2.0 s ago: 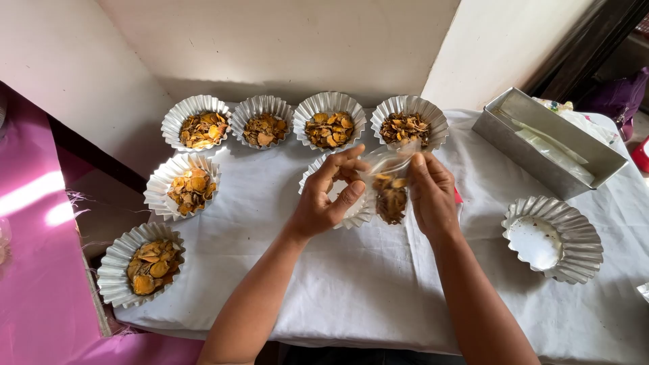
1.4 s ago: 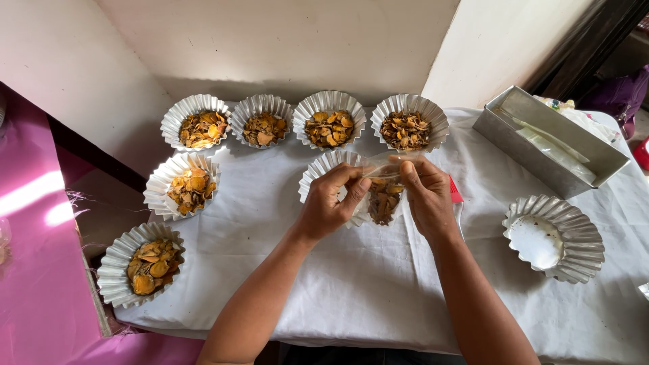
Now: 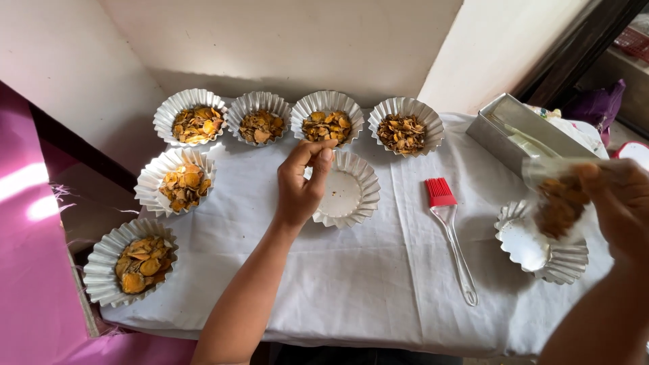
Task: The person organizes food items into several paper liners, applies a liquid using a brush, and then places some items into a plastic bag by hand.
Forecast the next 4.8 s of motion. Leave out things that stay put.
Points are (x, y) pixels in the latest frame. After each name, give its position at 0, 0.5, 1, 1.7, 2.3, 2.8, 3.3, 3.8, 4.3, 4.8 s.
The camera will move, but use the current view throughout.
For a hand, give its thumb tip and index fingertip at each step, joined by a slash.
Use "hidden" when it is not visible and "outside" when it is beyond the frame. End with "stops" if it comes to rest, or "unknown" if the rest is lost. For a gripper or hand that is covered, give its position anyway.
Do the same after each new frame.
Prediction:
clear plastic bag of dried slices: (558, 200) (540, 227) (532, 222) stops
fluted metal tin of dried slices: (175, 181) (175, 181) (175, 181) (175, 181) (180, 180) (262, 183) (293, 176) stops
fluted metal tin of dried slices: (131, 262) (131, 262) (131, 262) (131, 262) (131, 262) (131, 262) (131, 262) (131, 262) (133, 250) (189, 185)
left hand: (326, 153)/(335, 145) (322, 153)/(325, 143) (305, 173)/(300, 162) (310, 157)/(304, 153) (240, 171)/(242, 176) (309, 200)/(311, 204) (324, 212)/(325, 214) (185, 251)/(160, 245) (172, 255)/(173, 249) (214, 207)/(212, 207)
right hand: (589, 167)/(585, 170) (544, 191)/(549, 196) (519, 185)/(528, 178) (369, 242)/(371, 207) (370, 240)/(381, 229) (371, 234)/(385, 226) (375, 226)/(387, 218) (372, 225)/(383, 202) (373, 225)/(381, 205) (378, 217)/(381, 201)

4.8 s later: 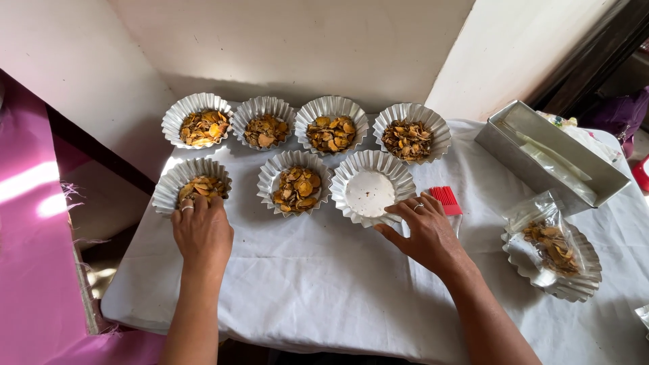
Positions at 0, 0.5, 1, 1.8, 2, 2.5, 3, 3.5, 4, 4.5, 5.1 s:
red silicone brush with clear handle: (452, 221) (452, 221) (452, 221) (426, 183) (342, 225) (263, 150) (271, 165) (300, 166) (267, 160) (265, 172) (316, 196)
fluted metal tin with white bottom: (372, 188) (372, 188) (372, 188) (372, 188) (372, 188) (372, 188) (404, 200) (410, 201) stops
fluted metal tin of dried slices: (294, 184) (294, 184) (294, 184) (294, 184) (294, 184) (294, 184) (294, 184) (332, 190) stops
left hand: (217, 211)/(216, 210) (272, 187)/(265, 183) (300, 163)/(295, 164) (333, 177)/(332, 146) (359, 202)/(362, 170) (253, 155)/(253, 141) (264, 174)/(261, 164) (304, 164)/(300, 163) (280, 146)/(288, 144) (286, 159)/(310, 155) (341, 181)/(339, 169)
right hand: (380, 226)/(385, 210) (385, 223)/(389, 208) (442, 216)/(452, 204) (428, 187)/(425, 176) (339, 204)/(342, 182) (350, 238)/(352, 203) (387, 237)/(384, 221) (370, 209)/(377, 196) (347, 200)/(352, 194) (365, 184)/(366, 187) (364, 180)/(366, 184)

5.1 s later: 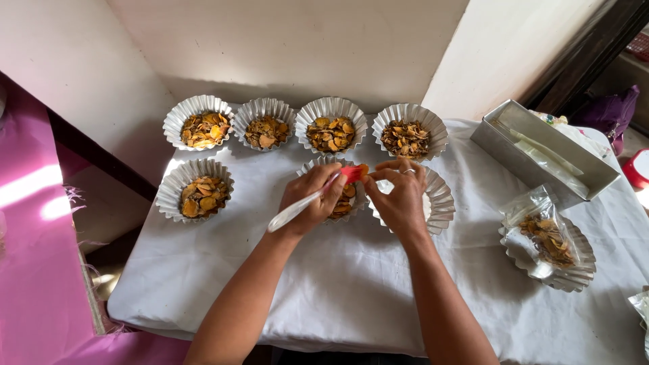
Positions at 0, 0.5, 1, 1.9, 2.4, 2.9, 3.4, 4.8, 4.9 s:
red silicone brush with clear handle: (320, 193) (296, 183) (298, 183) (286, 185) (319, 188) (323, 181) (318, 169) (297, 183) (297, 182)
round dried orange slice: (362, 169) (389, 194) (418, 219) stops
left hand: (345, 178)/(342, 167) (320, 161)/(316, 151) (322, 161)/(317, 152) (306, 157)/(315, 149) (319, 190)/(313, 191) (329, 187)/(322, 197) (337, 169)/(337, 180) (322, 164)/(318, 153) (323, 164)/(319, 154)
right hand: (367, 178)/(368, 182) (365, 187)/(367, 188) (344, 206)/(339, 200) (403, 183)/(403, 163) (387, 184)/(386, 168) (377, 178)/(381, 171) (358, 185)/(356, 189) (363, 191)/(360, 188) (340, 197)/(344, 206)

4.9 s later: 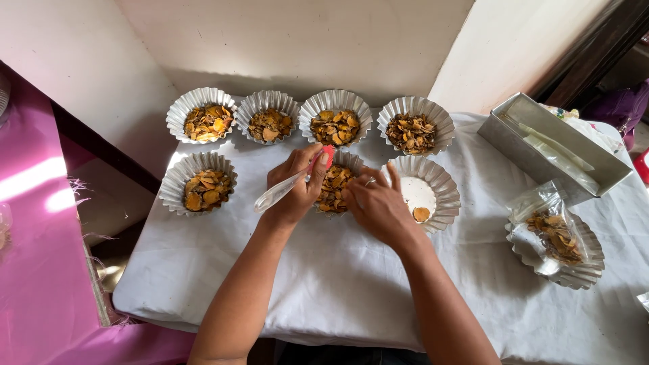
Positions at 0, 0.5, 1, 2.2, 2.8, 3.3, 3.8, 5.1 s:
red silicone brush with clear handle: (300, 176) (302, 177) (290, 183) (285, 174) (283, 172) (288, 181) (295, 187) (291, 170)
left hand: (327, 158)/(323, 147) (329, 158)/(325, 148) (320, 164)/(324, 154) (318, 154)/(317, 146) (315, 155)/(315, 147) (320, 163)/(325, 154) (331, 171)/(334, 164) (319, 155)/(319, 150)
right hand: (344, 192)/(348, 201) (340, 198)/(347, 209) (391, 158)/(363, 158) (332, 197)/(345, 213) (355, 188)/(351, 182) (356, 181)/(361, 169) (360, 173)/(361, 164) (353, 187)/(358, 184)

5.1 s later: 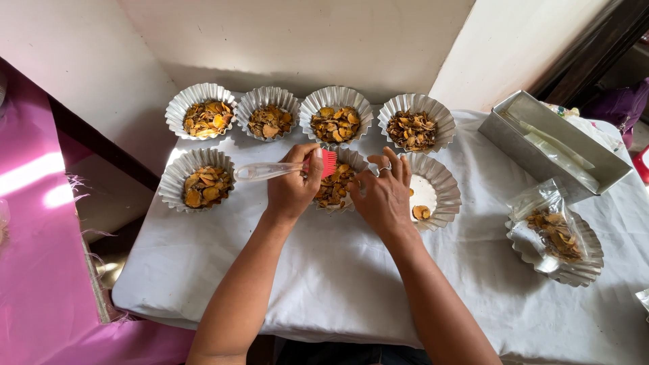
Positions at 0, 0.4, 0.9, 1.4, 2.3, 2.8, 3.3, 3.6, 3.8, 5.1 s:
red silicone brush with clear handle: (291, 167) (286, 174) (286, 172) (280, 169) (273, 168) (285, 181) (285, 172) (287, 173) (286, 169) (280, 178)
round dried orange slice: hidden hidden (359, 163) hidden hidden hidden (398, 186) stops
left hand: (319, 153)/(319, 147) (317, 156)/(320, 151) (311, 155)/(317, 149) (308, 150)/(310, 143) (303, 150)/(310, 146) (312, 161)/(316, 153) (314, 154)/(315, 149) (314, 153)/(314, 148) (311, 150)/(311, 144) (308, 158)/(310, 148)
right hand: (353, 185)/(359, 181) (359, 171)/(360, 171) (371, 162)/(368, 164) (360, 181)/(357, 174) (352, 174)/(353, 166) (359, 167)/(365, 155) (406, 186)/(406, 185) (367, 169)/(362, 167) (353, 172)/(357, 168) (357, 174)/(354, 166)

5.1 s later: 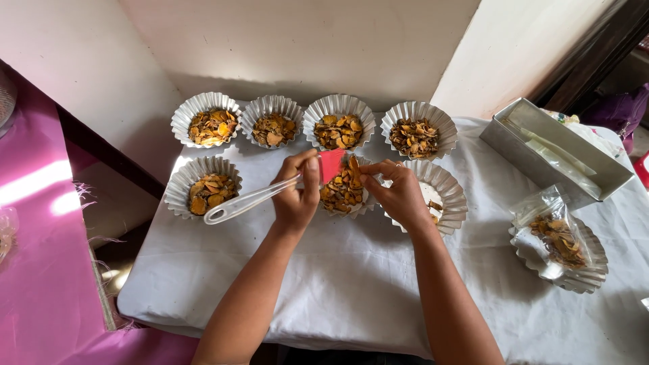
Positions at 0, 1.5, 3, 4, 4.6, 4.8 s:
red silicone brush with clear handle: (285, 184) (297, 178) (286, 170) (302, 188) (297, 179) (296, 175)
left hand: (313, 164)/(315, 154) (321, 158)/(321, 153) (315, 155)/(319, 153) (331, 167)/(335, 162) (321, 161)/(324, 157) (319, 159)/(322, 155)
right hand: (362, 179)/(358, 171) (363, 174)/(363, 177) (400, 182)/(405, 177) (366, 165)/(362, 163) (408, 177)/(418, 172) (358, 198)/(364, 191)

